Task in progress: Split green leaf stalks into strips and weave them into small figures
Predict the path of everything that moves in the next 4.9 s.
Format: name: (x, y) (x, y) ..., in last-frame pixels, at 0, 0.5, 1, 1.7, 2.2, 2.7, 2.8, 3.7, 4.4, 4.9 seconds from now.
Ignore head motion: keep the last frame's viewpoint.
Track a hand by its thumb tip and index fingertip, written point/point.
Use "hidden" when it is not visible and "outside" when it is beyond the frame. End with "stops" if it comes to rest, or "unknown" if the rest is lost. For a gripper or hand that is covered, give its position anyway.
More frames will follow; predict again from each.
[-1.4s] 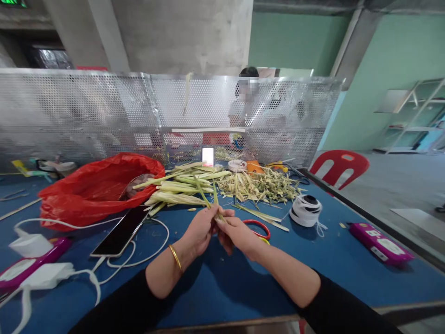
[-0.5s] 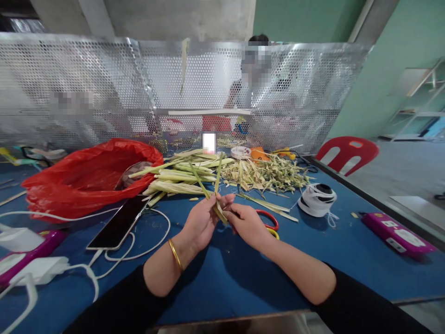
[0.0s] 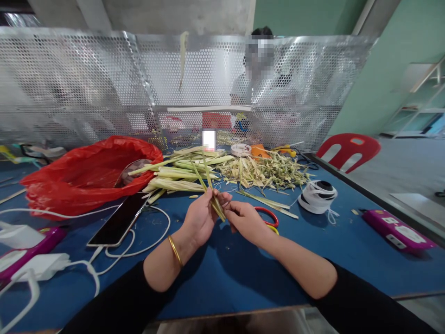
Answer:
bunch of green leaf strips: (216, 204) (217, 203) (210, 219) (215, 223) (222, 222) (221, 219) (220, 218) (217, 219) (221, 220) (221, 220)
pale green leaf strip: (277, 204) (277, 204) hidden hidden (227, 205) hidden hidden hidden hidden hidden
long green leaf strip: (268, 204) (268, 204) (268, 204) (268, 204) (268, 204) (268, 204) (268, 204) (255, 190) (228, 227) hidden
left hand: (211, 189)/(217, 195) (215, 186)/(218, 195) (206, 189)/(207, 193) (214, 194)/(216, 198) (219, 193)/(228, 193) (217, 193)/(221, 195) (215, 192)/(218, 194) (214, 193)/(217, 196) (214, 194)/(219, 195) (230, 196)/(231, 206)
right hand: (226, 212)/(229, 221) (215, 215)/(219, 225) (259, 196)/(258, 200) (275, 186)/(272, 191) (228, 207)/(233, 212) (225, 212)/(226, 217) (229, 207)/(230, 212) (253, 192)/(257, 195) (222, 218)/(228, 220) (237, 195)/(238, 197)

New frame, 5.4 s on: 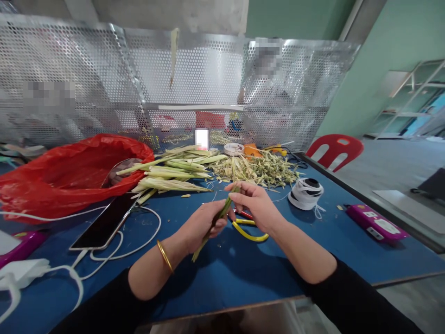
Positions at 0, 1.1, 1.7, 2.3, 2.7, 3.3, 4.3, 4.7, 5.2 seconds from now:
bunch of green leaf strips: (218, 219) (206, 236) (225, 230) (231, 222) (219, 212) (208, 205) stops
red and yellow scissors: (245, 224) (245, 224) (245, 224) (245, 224) (245, 224) (240, 220) (302, 221) (313, 246) (298, 216)
spool of white string: (306, 194) (306, 194) (306, 194) (293, 201) (303, 197) (309, 197) stops
left hand: (228, 200)/(233, 217) (222, 205)/(224, 208) (242, 207)/(246, 209) (241, 198)/(244, 196) (228, 188)/(231, 184) (217, 182)/(220, 179) stops
right hand: (229, 196)/(229, 195) (268, 199)/(267, 202) (256, 215)/(253, 220) (282, 189)/(301, 186) (298, 189)/(301, 178) (257, 230)/(244, 211) (294, 195)/(288, 209) (303, 217)/(296, 235) (289, 196)/(287, 208)

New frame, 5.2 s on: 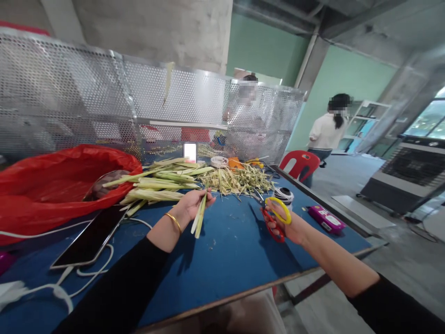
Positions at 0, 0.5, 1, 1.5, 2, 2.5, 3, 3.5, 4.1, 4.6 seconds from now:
bunch of green leaf strips: (200, 213) (192, 213) (181, 205) (194, 211) (192, 212) (194, 214) (195, 210) (187, 213) (177, 216) (210, 202)
red and yellow scissors: (273, 214) (267, 229) (254, 219) stops
short piece of white string: hidden (223, 206) (196, 205) (214, 199) (215, 195) (219, 190) (218, 197) (207, 194) (208, 203) (218, 203)
left hand: (206, 192)/(210, 190) (202, 186)/(205, 187) (200, 181)/(201, 188) (211, 191)/(212, 196) (208, 190)/(210, 194) (210, 194)/(212, 200) (207, 208)/(213, 213) (203, 191)/(203, 201) (208, 205)/(209, 209) (217, 203)/(218, 208)
right hand: (267, 201)/(265, 211) (264, 229)/(261, 219) (235, 207)/(232, 206) (215, 197)/(216, 202) (223, 197)/(222, 202) (227, 184)/(229, 190) (225, 191)/(224, 196) (215, 204)/(215, 211) (210, 215)/(214, 221) (220, 195)/(221, 196)

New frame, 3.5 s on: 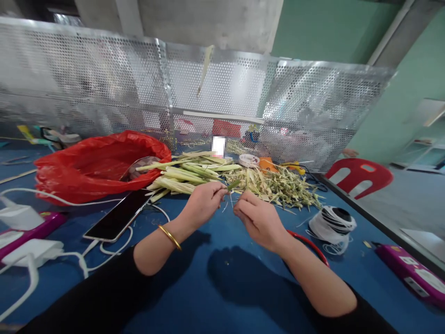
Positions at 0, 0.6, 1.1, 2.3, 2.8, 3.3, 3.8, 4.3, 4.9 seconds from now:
bunch of green leaf strips: (205, 212) (194, 213) (233, 205) (192, 209) (232, 199) (191, 212) (244, 209) (229, 205) (236, 223)
short piece of white string: (231, 195) (230, 205) (242, 208) (234, 207) (237, 202) (230, 208) (242, 213) (231, 209) (236, 216)
left hand: (226, 191)/(225, 202) (229, 208)/(231, 212) (241, 209)/(242, 215) (230, 209)/(231, 217) (235, 201)/(235, 204) (228, 203)/(231, 207) (242, 213)/(240, 217) (232, 205)/(237, 208) (230, 226)/(233, 233)
right hand: (239, 210)/(237, 218) (231, 222)/(235, 231) (246, 199)/(247, 200) (239, 211)/(241, 221) (246, 195)/(248, 200) (232, 218)/(234, 228) (249, 198)/(251, 200) (233, 212)/(233, 224) (238, 208)/(241, 219)

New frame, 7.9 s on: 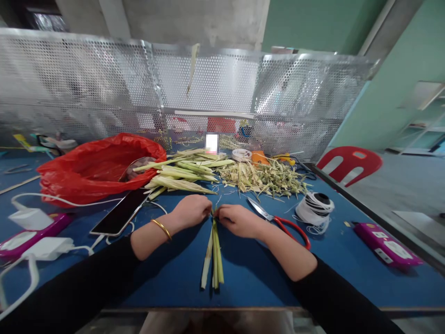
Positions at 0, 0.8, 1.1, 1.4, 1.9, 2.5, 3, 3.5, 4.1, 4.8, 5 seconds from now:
short piece of white string: (215, 210) (217, 208) (219, 213) (221, 213) (223, 214) (220, 213) (218, 214) (218, 212) stops
left hand: (207, 211)/(210, 216) (220, 205)/(217, 215) (219, 218)/(221, 217) (225, 219)/(222, 222) (221, 215)/(221, 217) (221, 209)/(219, 211) (219, 211)/(218, 211) (216, 212)/(219, 214) (216, 211)/(216, 216) (212, 207)/(218, 208) (212, 207)/(218, 208)
right hand: (223, 220)/(219, 227) (223, 217)/(224, 224) (222, 212)/(224, 218) (222, 209)/(224, 216) (227, 213)/(223, 215) (225, 213)/(227, 216) (222, 220)/(224, 222) (222, 214)/(215, 208) (222, 212)/(217, 208) (222, 213)/(221, 216) (222, 211)/(222, 213)

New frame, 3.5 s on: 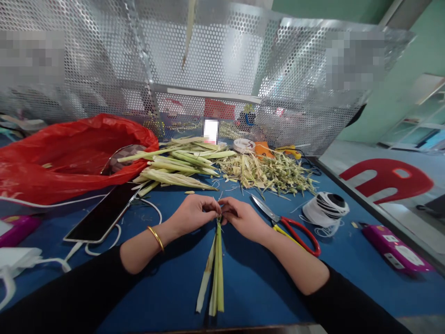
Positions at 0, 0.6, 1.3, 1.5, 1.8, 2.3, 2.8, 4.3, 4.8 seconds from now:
bunch of green leaf strips: (216, 263) (214, 260) (216, 257) (217, 257) (217, 257) (217, 258) (215, 253) (216, 264) (214, 263)
short piece of white string: (220, 213) (218, 211) (219, 210) (220, 209) (220, 210) (221, 209) (221, 204) (222, 212) (222, 213)
left hand: (218, 214)/(222, 216) (217, 212)/(217, 216) (213, 208)/(219, 208) (212, 207)/(219, 209) (215, 210)/(217, 212) (220, 207)/(220, 209) (218, 202)/(218, 206) (224, 208)/(219, 213) (220, 211)/(218, 216)
right hand: (224, 215)/(217, 208) (224, 213)/(219, 209) (223, 213)/(223, 216) (223, 212)/(224, 214) (224, 214)/(224, 217) (222, 213)/(220, 212) (226, 208)/(228, 213) (224, 207)/(229, 215) (223, 207)/(231, 215)

